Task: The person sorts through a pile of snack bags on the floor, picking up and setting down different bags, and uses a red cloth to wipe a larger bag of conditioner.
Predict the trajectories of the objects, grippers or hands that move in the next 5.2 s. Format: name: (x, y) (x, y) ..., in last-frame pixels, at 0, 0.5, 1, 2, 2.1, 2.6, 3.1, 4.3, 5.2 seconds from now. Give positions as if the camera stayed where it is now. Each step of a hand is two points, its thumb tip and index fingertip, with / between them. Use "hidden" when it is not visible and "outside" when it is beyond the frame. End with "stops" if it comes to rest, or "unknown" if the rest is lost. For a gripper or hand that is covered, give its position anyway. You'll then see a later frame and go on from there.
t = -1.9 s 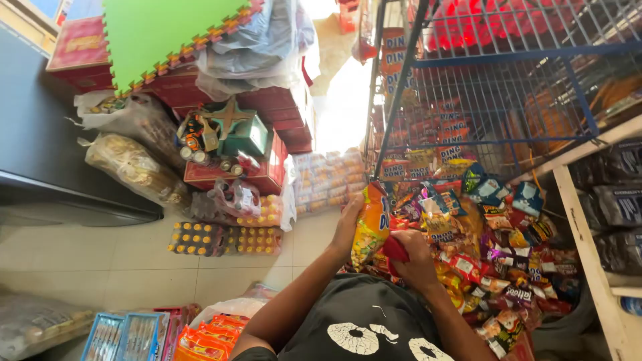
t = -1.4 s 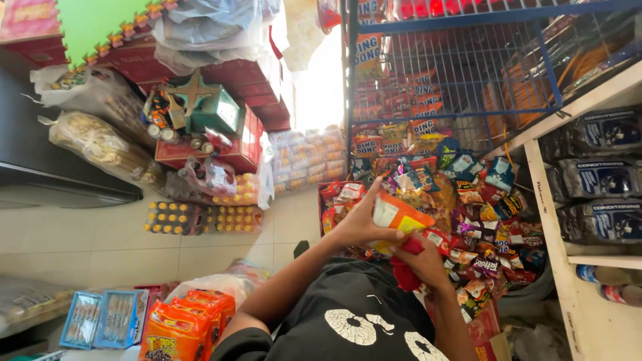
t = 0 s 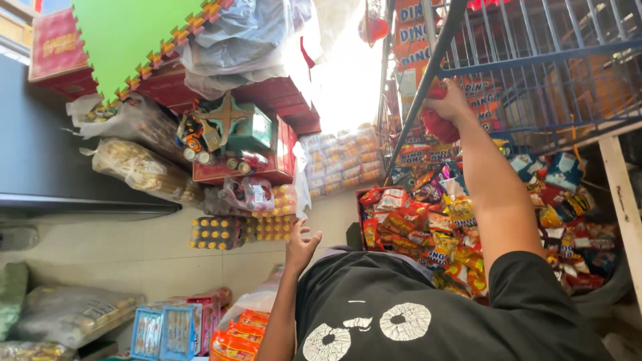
red cloth: (438, 116) (470, 316) outside (550, 276) (563, 275) (487, 292) outside (374, 306) outside
orange-yellow Ding Dong snack bag: (413, 85) (411, 92) (408, 98) stops
orange-yellow Ding Dong snack bag: hidden (575, 217) (575, 217) (589, 239) (609, 244) (476, 274) (294, 336) outside outside
left hand: (320, 234)/(303, 219) (354, 235)/(352, 238) (414, 169)/(411, 166) (366, 307)/(358, 306) (384, 300)/(376, 297) (451, 251)/(431, 237) (293, 301)/(323, 294) (355, 330)/(366, 307) (347, 356)/(319, 309)
right hand: (422, 102)/(439, 81) (478, 290)/(478, 297) (479, 348)/(477, 353) (555, 260)/(560, 260) (567, 259)/(572, 258) (474, 285)/(470, 270) outside (372, 317)/(366, 298) outside/(390, 343)

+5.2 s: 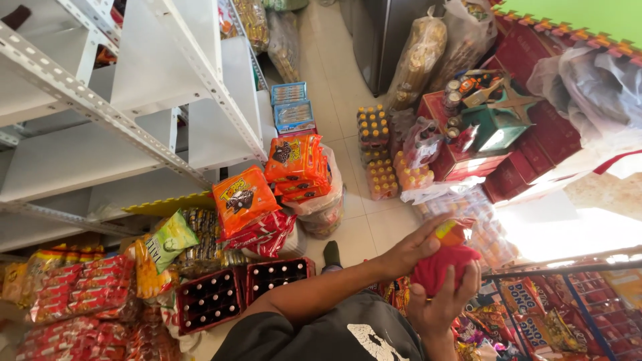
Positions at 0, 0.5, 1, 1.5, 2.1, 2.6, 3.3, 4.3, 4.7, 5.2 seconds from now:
red cloth: (443, 269) (429, 266) (469, 266) (464, 272) (450, 278) (479, 289) (536, 293) (451, 278) (483, 298) (488, 301)
orange-yellow Ding Dong snack bag: (450, 236) (440, 228) (422, 290) (417, 286) (410, 294) (418, 297) (421, 282) (455, 245) (440, 297) (447, 291)
left hand: (435, 236)/(449, 209) (428, 215)/(449, 209) (441, 267)/(452, 260) (425, 306)/(450, 269) (421, 315)/(451, 282) (418, 307)/(462, 271) (422, 294)/(458, 259) (451, 236)/(470, 240) (446, 262)/(460, 265) (458, 293)/(458, 273)
right hand: (422, 288)/(459, 268) (416, 282)/(442, 264) (467, 270)/(479, 251) (451, 272)/(473, 259) (435, 291)/(463, 261) (465, 292)/(486, 275) (534, 286)/(545, 282) (433, 282)/(467, 267) (478, 298)/(482, 277) (490, 289)/(488, 279)

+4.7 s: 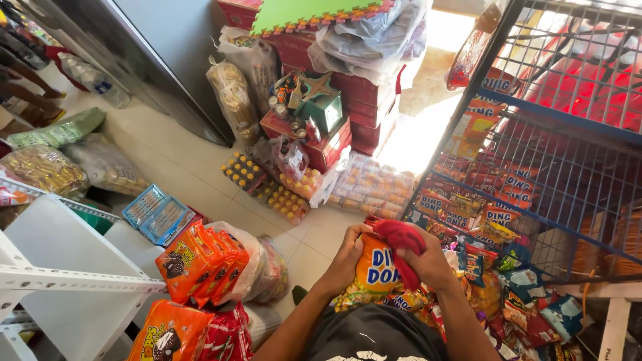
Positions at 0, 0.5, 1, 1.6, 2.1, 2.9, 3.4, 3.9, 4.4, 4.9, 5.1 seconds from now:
red cloth: (401, 244) (408, 243) (378, 267) (404, 244) (357, 264) (381, 252) (405, 255) (389, 254) (381, 262) (364, 265) (384, 255)
orange-yellow Ding Dong snack bag: (373, 269) (374, 260) (352, 234) (371, 267) (363, 225) (358, 237) (368, 257) (367, 241) (361, 241) (355, 231) (362, 259)
left hand: (358, 239)/(371, 231) (379, 257)/(373, 239) (347, 223)/(344, 217) (378, 263)/(377, 251) (351, 227)/(359, 225) (347, 221)/(354, 220) (355, 229)/(364, 232) (362, 234)/(357, 220) (362, 233)/(355, 221) (336, 215)/(356, 211) (350, 231)/(370, 224)
right hand: (397, 248)/(391, 228) (402, 233)/(398, 226) (368, 267)/(377, 238) (400, 236)/(403, 227) (350, 276)/(369, 242) (376, 252)/(396, 229) (406, 240)/(391, 222) (395, 242)/(388, 225) (375, 258)/(383, 225) (362, 271)/(377, 239) (378, 255)/(388, 224)

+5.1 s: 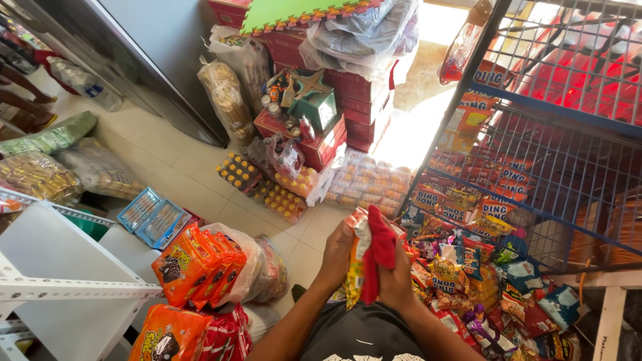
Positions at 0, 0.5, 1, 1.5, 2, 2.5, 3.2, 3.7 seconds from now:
red cloth: (377, 251) (352, 263) (380, 245) (383, 258) (393, 245) (386, 243) (391, 241) (378, 258)
orange-yellow Ding Dong snack bag: (356, 256) (344, 229) (356, 274) (356, 284) (367, 255) (360, 237) (354, 246) (359, 236)
left hand: (343, 228)/(362, 221) (327, 215)/(353, 215) (355, 239)/(373, 244) (359, 245)/(374, 251) (385, 275)/(371, 244) (366, 235)/(362, 223) (361, 238)/(360, 228) (354, 233)/(353, 224)
right hand: (371, 250)/(380, 219) (352, 270)/(365, 237) (381, 239)/(374, 216) (374, 251)/(371, 238) (386, 234)/(386, 225) (383, 243)/(392, 217) (391, 231)/(388, 214) (365, 252)/(379, 223)

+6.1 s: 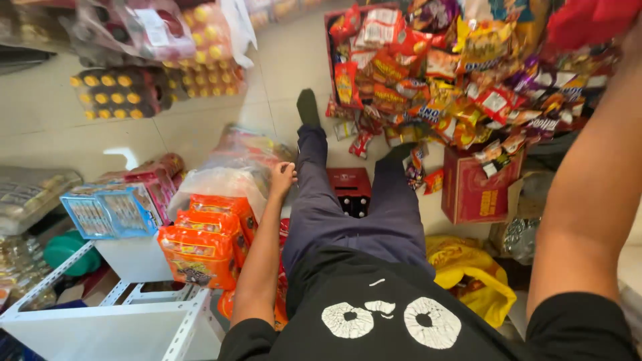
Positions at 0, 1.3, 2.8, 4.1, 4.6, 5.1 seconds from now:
red cloth: hidden (387, 185) (432, 246) (474, 253) (384, 251) (414, 269)
orange-yellow Ding Dong snack bag: hidden hidden (409, 237) (450, 223) (374, 218) (404, 261)
left hand: (293, 160)/(293, 159) (369, 174)/(366, 168) (398, 246)/(423, 222) (387, 208)/(392, 198) (365, 228)/(358, 193) (379, 274)/(394, 262)

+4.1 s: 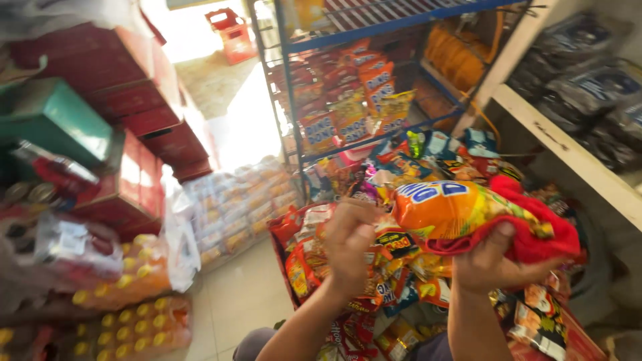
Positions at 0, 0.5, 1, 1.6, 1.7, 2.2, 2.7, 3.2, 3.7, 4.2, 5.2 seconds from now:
red cloth: (527, 226) (394, 275) (460, 266) (467, 270) (462, 271) (411, 272) (485, 249) (409, 244) (385, 285) (480, 225) (474, 209)
orange-yellow Ding Dong snack bag: (456, 209) (339, 198) (421, 234) (401, 288) (395, 286) (389, 223) (447, 242) (384, 223) (366, 221) (432, 256) (422, 255)
left hand: (366, 229)/(368, 221) (332, 214)/(303, 170) (401, 289)/(401, 226) (381, 315)/(406, 257) (375, 311)/(400, 255) (370, 260)/(367, 196) (419, 303)/(430, 254) (366, 271)/(374, 221) (337, 260)/(338, 198) (417, 290)/(423, 245) (401, 275)/(413, 238)
right hand: (497, 222)/(549, 220) (371, 280)/(390, 260) (424, 293)/(486, 227) (435, 266)/(452, 241) (429, 267)/(444, 239) (399, 291)/(441, 243) (503, 240)/(486, 207) (377, 278)/(409, 208) (391, 254)/(367, 222) (481, 240)/(476, 202) (461, 215)/(437, 187)

